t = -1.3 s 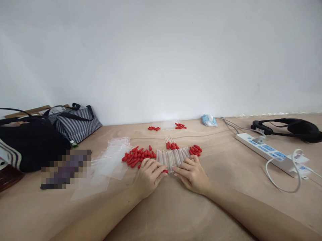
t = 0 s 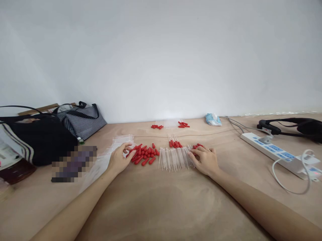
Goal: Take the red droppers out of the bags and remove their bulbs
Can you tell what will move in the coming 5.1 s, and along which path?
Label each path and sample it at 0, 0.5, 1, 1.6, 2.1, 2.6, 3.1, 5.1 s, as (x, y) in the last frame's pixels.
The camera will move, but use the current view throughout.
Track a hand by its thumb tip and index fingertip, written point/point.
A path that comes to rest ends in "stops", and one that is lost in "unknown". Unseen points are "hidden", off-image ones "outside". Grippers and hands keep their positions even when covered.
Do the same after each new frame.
red rubber bulb: hidden hidden hidden (166, 159) (164, 178) (165, 180) (151, 173) hidden
clear dropper tube: hidden hidden hidden (176, 152) (172, 177) (173, 179) (184, 165) hidden
left hand: (135, 151)/(132, 146) (139, 157)/(140, 155) (145, 164)/(148, 164) (170, 160)/(173, 155) (161, 178)/(164, 177) (160, 180)/(162, 182) (151, 175)/(154, 176) (129, 152)/(130, 150)
right hand: (190, 153)/(190, 153) (182, 141)/(183, 140) (176, 132)/(178, 130) (178, 154)/(180, 138) (177, 177)/(176, 177) (178, 179)/(177, 180) (188, 168)/(187, 171) unknown

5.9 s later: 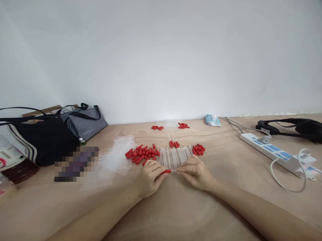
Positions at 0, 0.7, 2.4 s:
red rubber bulb: (168, 171) (147, 169) hidden
clear dropper tube: (176, 171) (181, 162) hidden
left hand: (167, 174)/(169, 172) (144, 172)/(150, 166) (154, 168)/(157, 169)
right hand: (179, 173)/(176, 173) (187, 167)/(181, 164) (174, 129)/(173, 129)

